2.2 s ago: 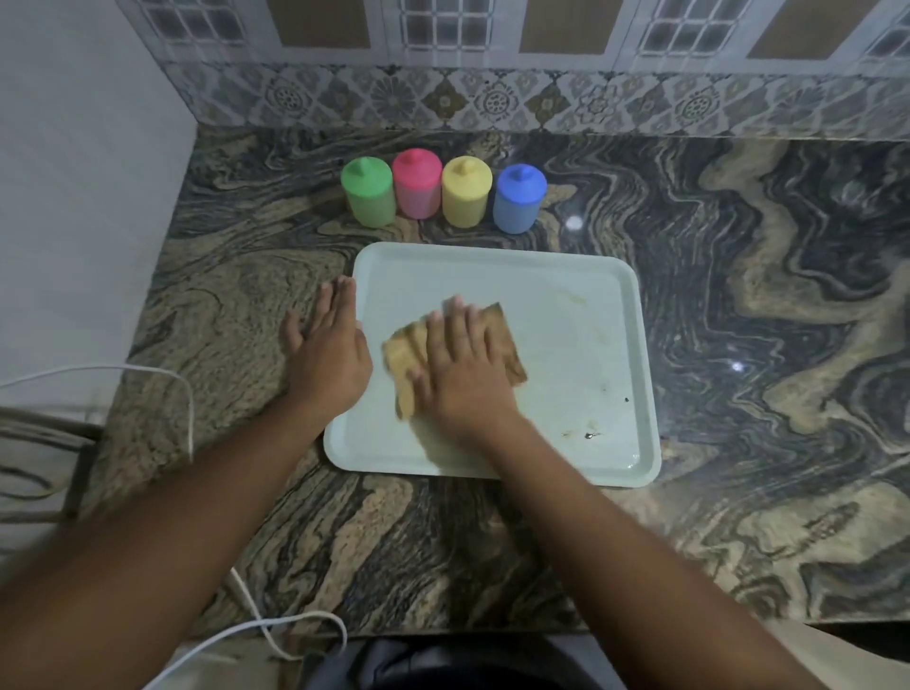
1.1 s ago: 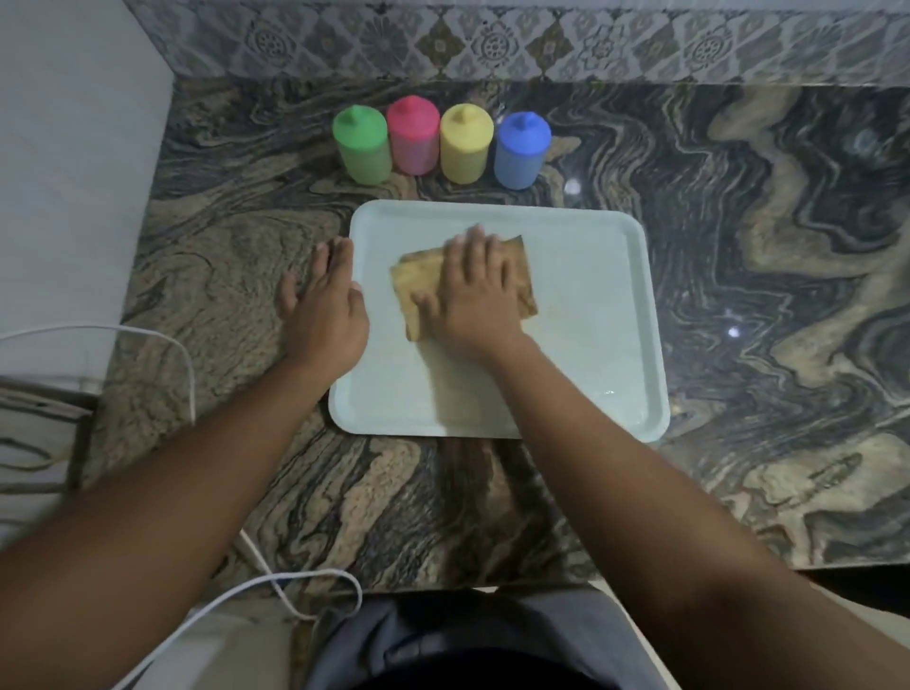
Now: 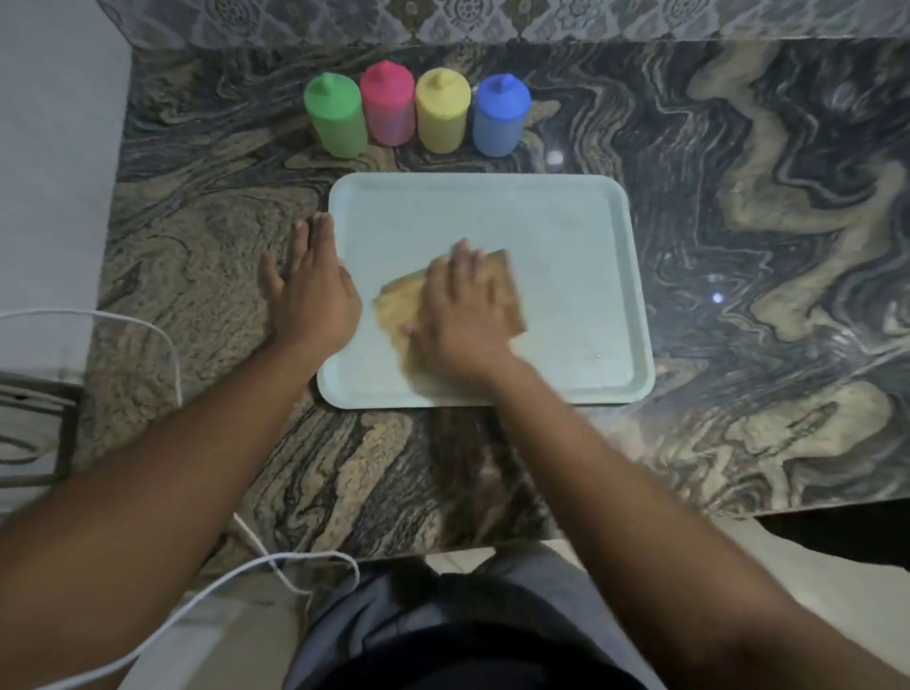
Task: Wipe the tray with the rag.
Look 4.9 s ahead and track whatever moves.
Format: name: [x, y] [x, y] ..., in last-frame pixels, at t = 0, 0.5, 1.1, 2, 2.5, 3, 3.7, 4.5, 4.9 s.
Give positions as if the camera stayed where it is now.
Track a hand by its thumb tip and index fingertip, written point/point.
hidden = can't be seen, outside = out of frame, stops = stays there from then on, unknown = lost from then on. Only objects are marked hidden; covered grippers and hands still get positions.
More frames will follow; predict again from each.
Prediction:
yellow-brown rag: [449, 310] [584, 339] [574, 341] [442, 282] [440, 283] [461, 275] [470, 349] [557, 274] [540, 326]
right hand: [413, 317]/[453, 254] [543, 361]/[570, 280] [536, 363]/[556, 284] [405, 292]/[432, 235] [399, 290]/[431, 233] [418, 283]/[450, 226] [430, 358]/[452, 292] [515, 269]/[558, 220] [495, 326]/[533, 264]

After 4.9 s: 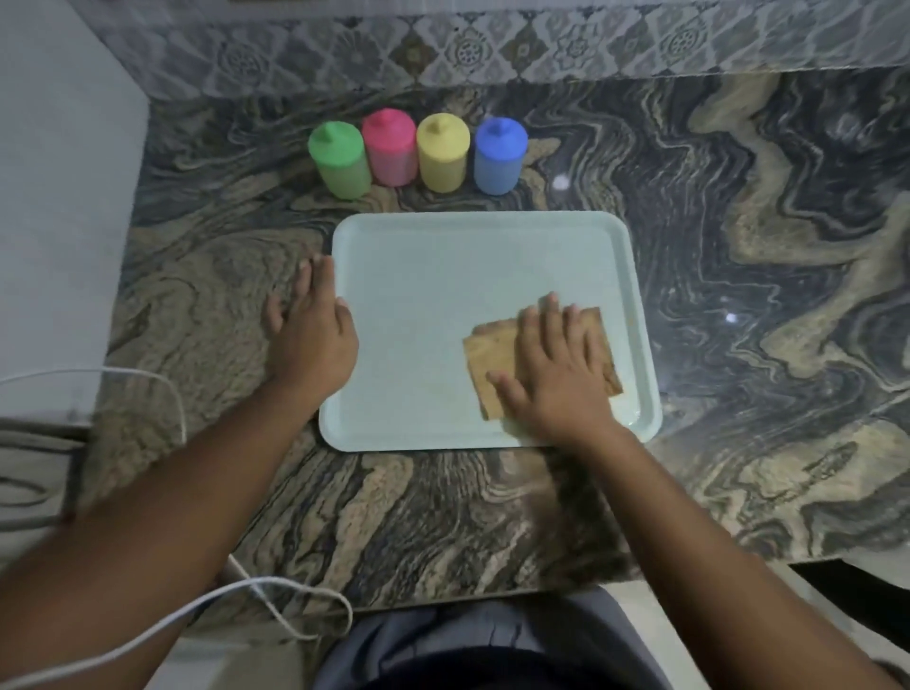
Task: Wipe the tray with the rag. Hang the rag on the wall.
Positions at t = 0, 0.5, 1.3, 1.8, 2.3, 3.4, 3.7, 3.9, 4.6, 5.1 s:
yellow-brown rag: [542, 364] [510, 388] [510, 304] [550, 297] [560, 319] [461, 330] [457, 331] [459, 331] [303, 263] hidden
left hand: [331, 301]/[318, 256] [333, 302]/[320, 258] [333, 302]/[319, 257] [335, 304]/[321, 257] [334, 304]/[320, 256] [443, 374]/[442, 335] [443, 387]/[441, 364] [440, 382]/[441, 375] [222, 237]/[240, 217] unknown
right hand: [497, 365]/[535, 301] [464, 397]/[496, 329] [465, 307]/[507, 253] [507, 295]/[553, 247] [515, 326]/[550, 268] [504, 335]/[500, 326] [497, 371]/[493, 363] [499, 371]/[494, 364] [366, 209]/[338, 204] unknown

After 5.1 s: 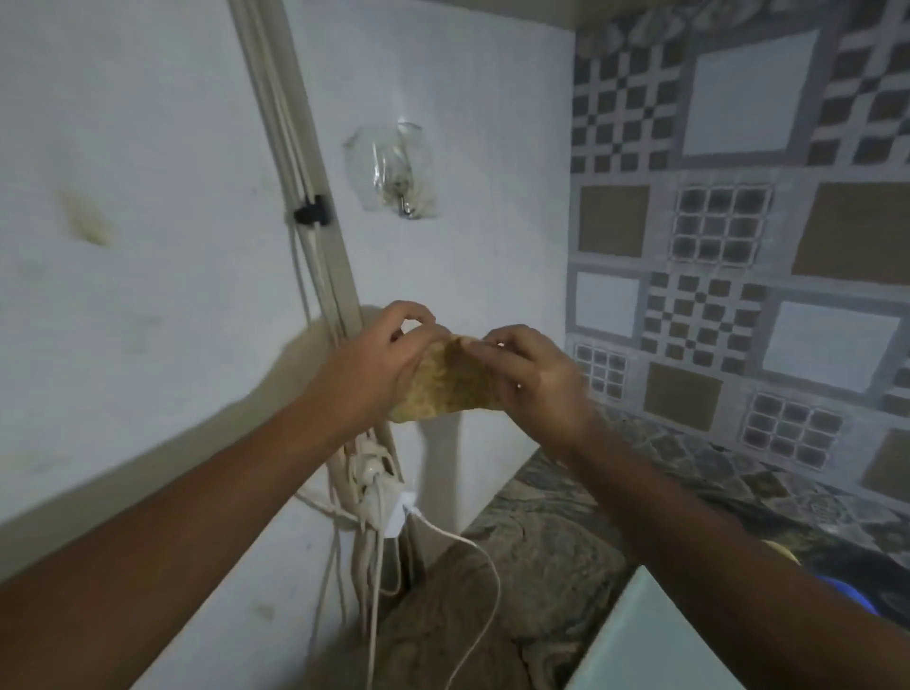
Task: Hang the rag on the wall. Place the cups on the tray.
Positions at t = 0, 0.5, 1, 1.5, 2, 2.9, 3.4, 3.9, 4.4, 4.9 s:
yellow-brown rag: [449, 378] [411, 224] [417, 261] [420, 250] [418, 250] hidden hidden hidden hidden hidden
green lidded cup: [667, 523] [667, 523] [667, 523] [667, 523] [667, 523] [670, 523] [673, 524] [674, 564] [667, 582] [671, 583]
pink lidded cup: hidden hidden hidden hidden hidden [717, 532] [713, 531] [731, 590] [714, 610] [729, 614]
left hand: [423, 358]/[441, 336] [364, 230]/[393, 199] [386, 250]/[387, 253] [409, 329]/[398, 326] [458, 378]/[450, 365] [686, 551]/[688, 485] [668, 539]/[684, 509] [673, 590]/[692, 544] [674, 609]/[688, 556] [732, 571]/[723, 510]
right hand: [499, 361]/[471, 339] [463, 196]/[434, 166] [424, 239]/[418, 210] [455, 281]/[433, 235] [493, 313]/[489, 267] [714, 550]/[729, 495] [717, 538]/[718, 535] [719, 605]/[729, 573] [700, 629]/[727, 590] [780, 630]/[833, 592]

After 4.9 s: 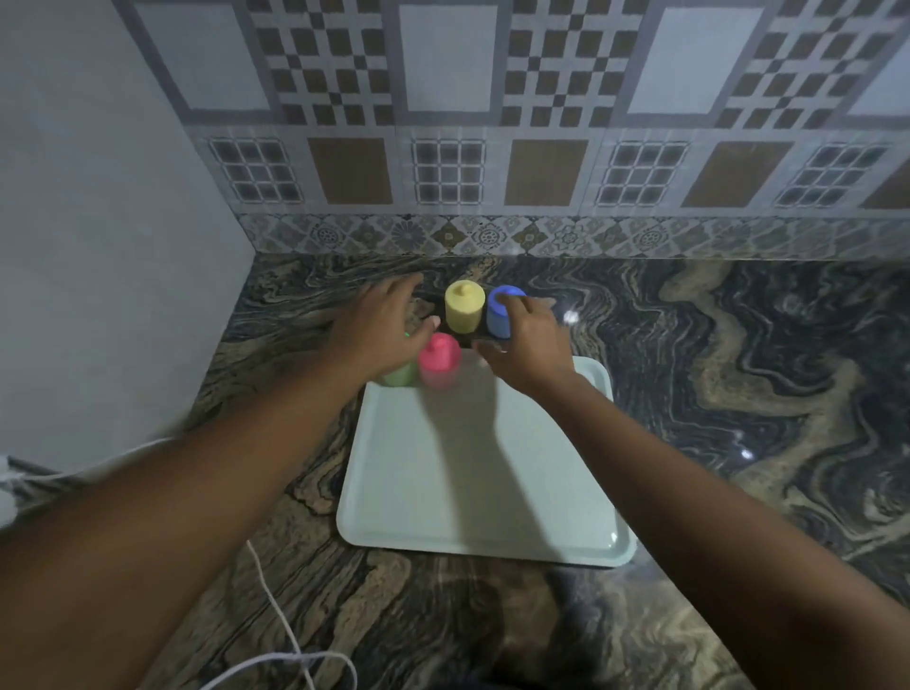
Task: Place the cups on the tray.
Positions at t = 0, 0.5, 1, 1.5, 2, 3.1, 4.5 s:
pale green tray: [486, 452] [486, 452] [486, 452] [486, 452] [486, 452] [485, 447] [480, 320]
green lidded cup: [395, 368] [395, 368] [395, 368] [395, 368] [395, 368] [395, 368] [403, 249]
pink lidded cup: [439, 361] [439, 361] [439, 361] [439, 361] [439, 361] [439, 361] [440, 248]
yellow lidded cup: [464, 306] [470, 304] [481, 298] [495, 352] [494, 364] [488, 363] [478, 254]
blue lidded cup: [505, 310] [505, 306] [517, 300] [535, 352] [535, 367] [532, 367] [514, 256]
left hand: [433, 322]/[415, 273] [483, 321]/[481, 281] [486, 316]/[485, 280] [506, 370]/[506, 326] [510, 386]/[508, 339] [370, 432]/[352, 421] [376, 315]/[376, 309]
right hand: [476, 346]/[501, 299] [492, 327]/[513, 275] [503, 319]/[526, 278] [524, 377]/[541, 331] [525, 391]/[540, 345] [620, 467]/[616, 434] [582, 320]/[577, 304]

